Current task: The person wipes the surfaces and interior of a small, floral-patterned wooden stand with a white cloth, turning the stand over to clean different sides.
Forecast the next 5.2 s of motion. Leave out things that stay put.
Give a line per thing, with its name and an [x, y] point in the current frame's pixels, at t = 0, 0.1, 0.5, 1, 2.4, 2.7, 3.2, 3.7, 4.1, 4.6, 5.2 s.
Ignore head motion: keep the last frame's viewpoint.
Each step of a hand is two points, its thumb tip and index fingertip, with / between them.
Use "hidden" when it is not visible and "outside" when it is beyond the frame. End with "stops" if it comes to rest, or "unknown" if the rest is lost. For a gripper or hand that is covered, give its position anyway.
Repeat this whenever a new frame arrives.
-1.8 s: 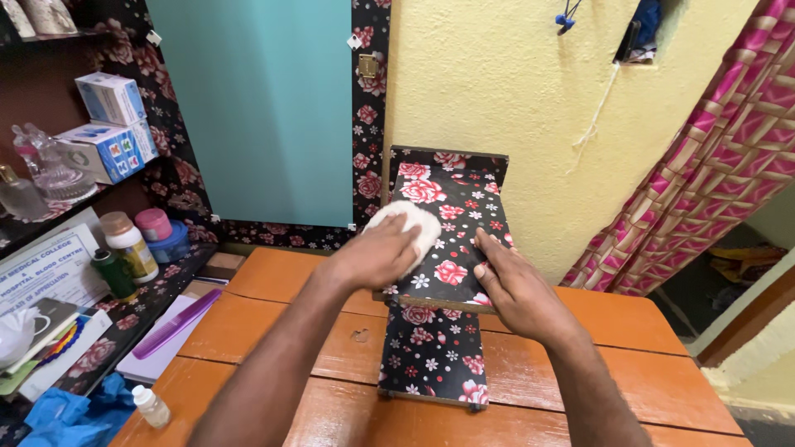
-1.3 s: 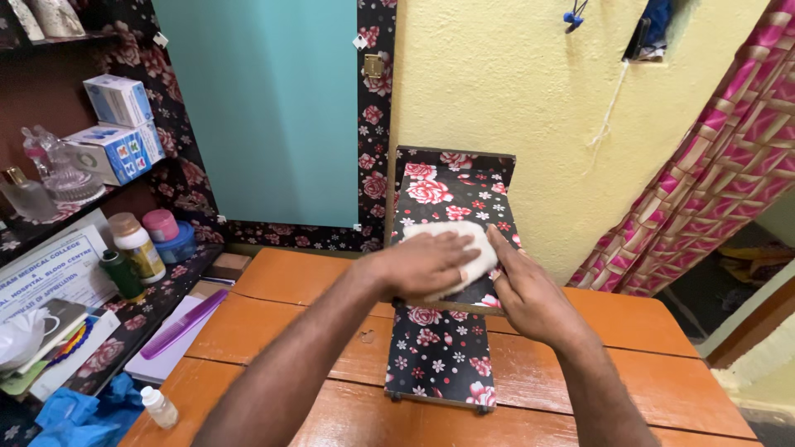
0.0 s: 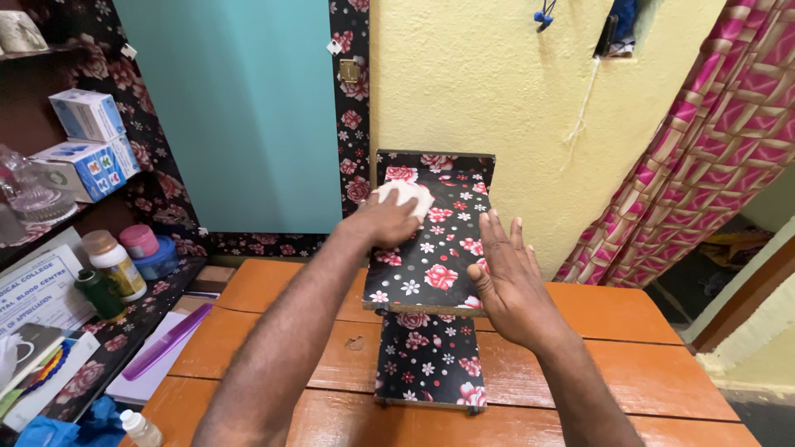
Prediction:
white cloth: [404, 201] [409, 207] [453, 274] [445, 270] [390, 180] [399, 170] [398, 167] [460, 165] [423, 158] [455, 156] [433, 196]
left hand: [416, 218]/[416, 199] [430, 226]/[430, 205] [477, 297]/[483, 234] [417, 268]/[401, 231] [409, 282]/[416, 254] [410, 280]/[416, 254] [421, 272]/[417, 248] [423, 278]/[421, 248] [423, 278]/[422, 249] [421, 278]/[422, 248] [424, 281]/[418, 220]
right hand: [469, 268]/[483, 216] [470, 267]/[484, 216] [472, 274]/[475, 218] [452, 293]/[448, 252] [403, 192]/[388, 180] [407, 185]/[397, 176] [407, 187]/[399, 173] [472, 174]/[470, 163] [426, 191]/[415, 174] [455, 182]/[454, 170] [434, 231]/[430, 215]

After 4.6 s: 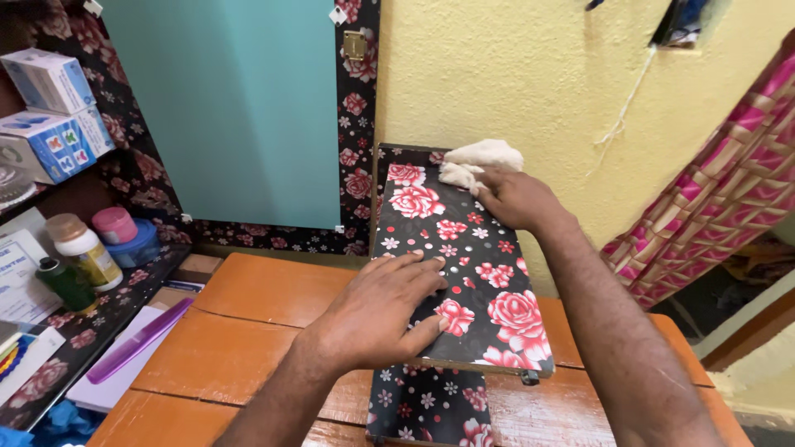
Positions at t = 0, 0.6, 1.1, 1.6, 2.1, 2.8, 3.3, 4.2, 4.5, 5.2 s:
white cloth: [478, 163] [453, 212] [432, 244] [446, 180] [385, 153] [407, 152] [353, 163] [405, 223] [415, 145] [412, 149]
left hand: [439, 323]/[439, 282] [441, 327]/[437, 248] [445, 298]/[440, 262] [437, 205]/[441, 187] [373, 167]/[367, 159] [393, 154]/[393, 152] [343, 175]/[341, 163] [400, 256]/[416, 224] [397, 155]/[413, 134] [405, 164]/[428, 154]
right hand: [477, 193]/[476, 178] [452, 256]/[448, 234] [469, 266]/[465, 219] [467, 270]/[465, 215] [463, 276]/[458, 222] [459, 278]/[450, 227] [458, 279]/[447, 231] [471, 272]/[470, 215] [470, 270]/[468, 212] [464, 272]/[458, 223]

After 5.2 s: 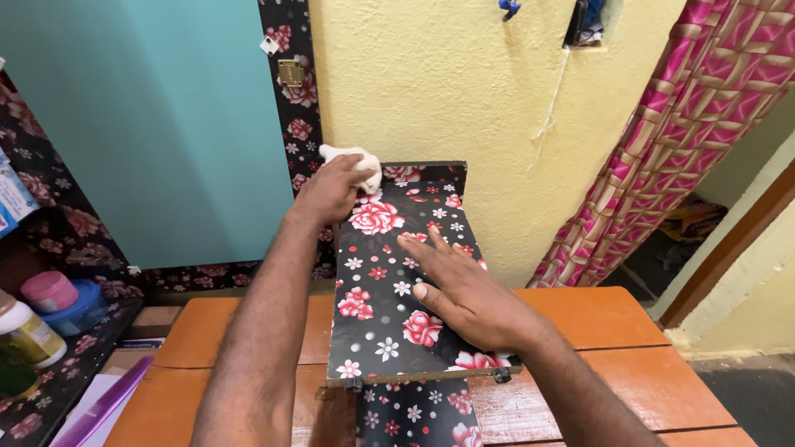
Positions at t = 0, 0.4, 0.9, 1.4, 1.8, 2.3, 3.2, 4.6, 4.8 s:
white cloth: [355, 168] [364, 174] [403, 230] [388, 219] [438, 192] [376, 179] [432, 214] [463, 318] [448, 265]
left hand: [351, 184]/[373, 170] [376, 198]/[380, 183] [394, 278]/[383, 227] [414, 320]/[383, 234] [413, 325]/[403, 283] [410, 328]/[402, 283] [411, 329]/[403, 284] [404, 325]/[398, 286] [404, 325]/[398, 286]
right hand: [419, 289]/[407, 239] [419, 292]/[407, 239] [418, 290]/[408, 237] [386, 272]/[363, 233] [476, 218]/[447, 195] [389, 194]/[378, 176] [459, 224]/[448, 207] [489, 348]/[450, 324] [465, 281]/[433, 266]

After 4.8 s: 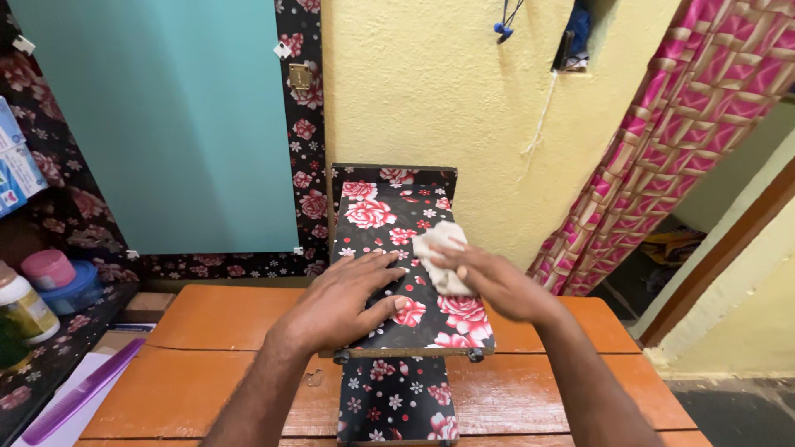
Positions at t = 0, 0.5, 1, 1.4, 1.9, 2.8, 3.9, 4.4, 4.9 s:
white cloth: [443, 256] [430, 194] [438, 224] [463, 315] [438, 333] [419, 297] [397, 319] [410, 293] [361, 310]
left hand: [402, 304]/[398, 272] [401, 302]/[401, 274] [398, 295]/[399, 270] [388, 292]/[394, 255] [387, 283]/[390, 250] [400, 290]/[398, 243] [422, 370]/[427, 323] [451, 324]/[441, 288] [395, 341]/[387, 313]
right hand: [458, 270]/[430, 257] [439, 199]/[422, 193] [450, 234]/[432, 222] [482, 336]/[450, 312] [435, 351]/[404, 314] [450, 249]/[440, 245] [466, 271]/[465, 237] [469, 272]/[468, 238] [464, 276]/[462, 241]

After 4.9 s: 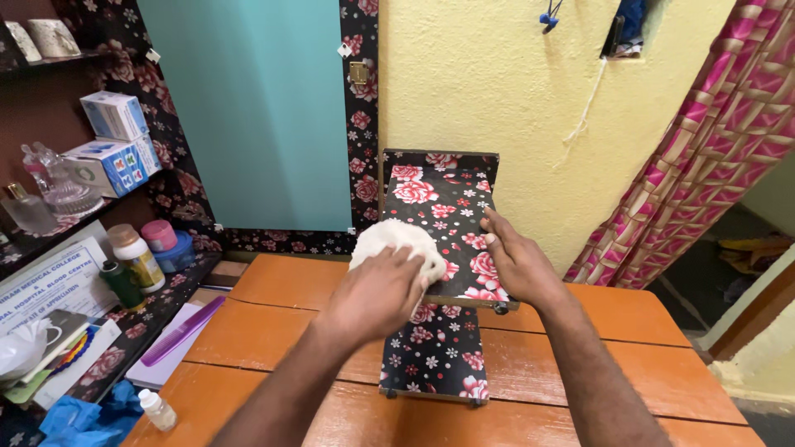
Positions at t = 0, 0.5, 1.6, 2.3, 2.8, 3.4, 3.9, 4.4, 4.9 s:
white cloth: [397, 253] [437, 267] [402, 275] [413, 180] [384, 167] [397, 148] [391, 148] [392, 148] [403, 177]
left hand: [423, 277]/[419, 260] [455, 304]/[466, 274] [400, 287]/[405, 263] [413, 185]/[409, 179] [376, 161]/[377, 150] [393, 156]/[399, 138] [390, 151]/[392, 139] [388, 151]/[392, 139] [396, 183]/[405, 171]
right hand: [489, 237]/[491, 209] [493, 236]/[494, 207] [465, 260]/[448, 245] [462, 256]/[450, 245] [460, 255]/[447, 243] [456, 253]/[446, 241] [456, 254]/[445, 239] [458, 256]/[446, 240] [464, 255]/[451, 241]

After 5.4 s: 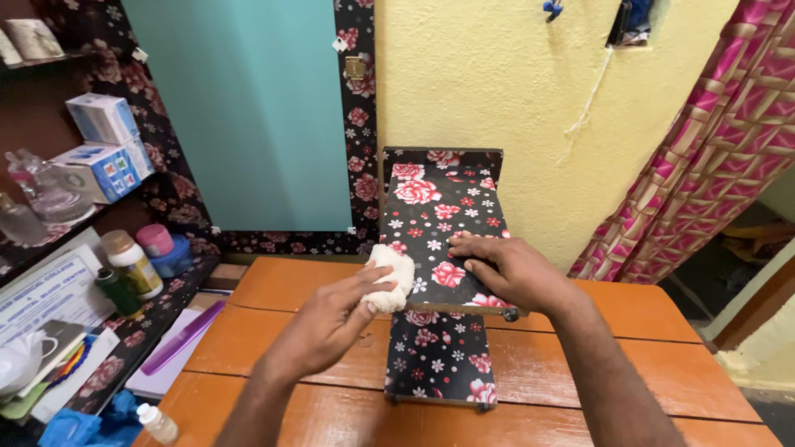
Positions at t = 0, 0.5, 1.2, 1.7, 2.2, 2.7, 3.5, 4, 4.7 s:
white cloth: [390, 277] [408, 298] [444, 367] [430, 373] [431, 373] [435, 387] [487, 295] [475, 219] [432, 191]
left hand: [373, 301]/[390, 282] [406, 332]/[409, 297] [435, 368]/[445, 349] [426, 384]/[429, 374] [428, 384]/[430, 371] [434, 381]/[426, 355] [456, 281]/[437, 247] [460, 282]/[433, 232] [456, 285]/[429, 242]
right hand: [468, 266]/[454, 253] [471, 267]/[457, 257] [472, 267]/[457, 256] [498, 242]/[477, 243] [532, 284]/[524, 274] [447, 389]/[441, 367] [517, 294]/[492, 268] [491, 227]/[483, 210] [435, 216]/[416, 203]

